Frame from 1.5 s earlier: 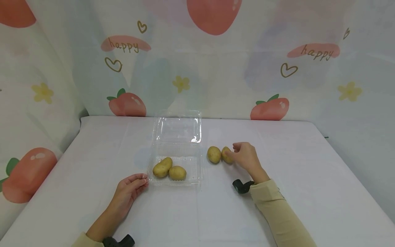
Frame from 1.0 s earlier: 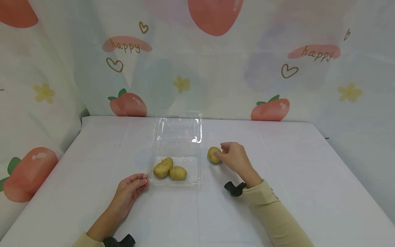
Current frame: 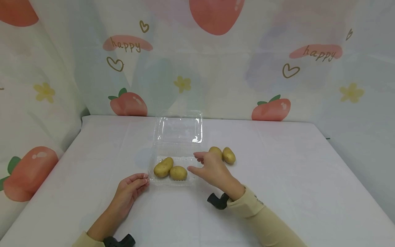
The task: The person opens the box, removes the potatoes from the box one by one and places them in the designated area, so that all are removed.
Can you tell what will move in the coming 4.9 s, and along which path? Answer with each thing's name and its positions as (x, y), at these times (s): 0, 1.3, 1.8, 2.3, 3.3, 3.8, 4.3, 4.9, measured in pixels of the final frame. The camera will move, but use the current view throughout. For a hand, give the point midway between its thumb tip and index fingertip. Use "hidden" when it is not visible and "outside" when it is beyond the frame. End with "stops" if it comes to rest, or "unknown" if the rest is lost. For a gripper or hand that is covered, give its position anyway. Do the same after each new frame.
small oval potato: (178, 173) (178, 173) (177, 172) (177, 173) (192, 158) (209, 152) (220, 147) (231, 144)
right hand: (199, 162) (184, 168) (184, 175) (183, 176) (195, 157) (211, 151) (224, 146) (235, 142)

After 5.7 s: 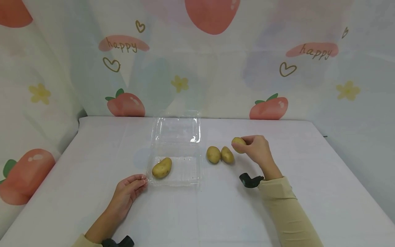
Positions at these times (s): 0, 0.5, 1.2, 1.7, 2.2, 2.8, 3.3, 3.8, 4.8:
small oval potato: (239, 144) (239, 146) (239, 149) (239, 152) stops
right hand: (243, 142) (244, 144) (244, 145) (244, 148) (244, 149) (243, 151) (244, 151) (247, 146) (203, 154)

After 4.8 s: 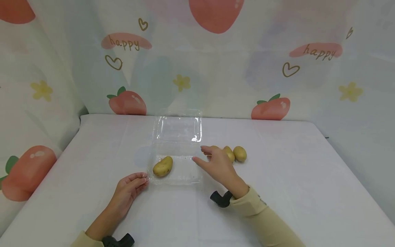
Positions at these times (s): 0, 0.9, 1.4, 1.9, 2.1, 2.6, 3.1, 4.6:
large kidney-shaped potato: (163, 166) (163, 166) (163, 166) (162, 166) (163, 166) (162, 167) (166, 164) (202, 158)
right hand: (204, 153) (177, 162) (168, 168) (166, 169) (166, 169) (166, 170) (170, 164) (204, 160)

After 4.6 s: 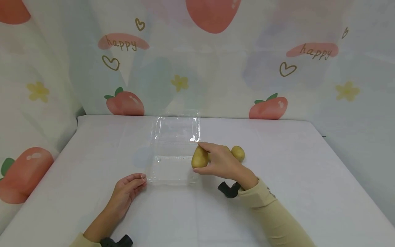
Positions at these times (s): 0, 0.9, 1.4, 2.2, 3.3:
large kidney-shaped potato: (200, 158) (225, 154) (239, 150) (255, 152) (251, 156)
right hand: (202, 160) (228, 153) (243, 150) (258, 151) (254, 155)

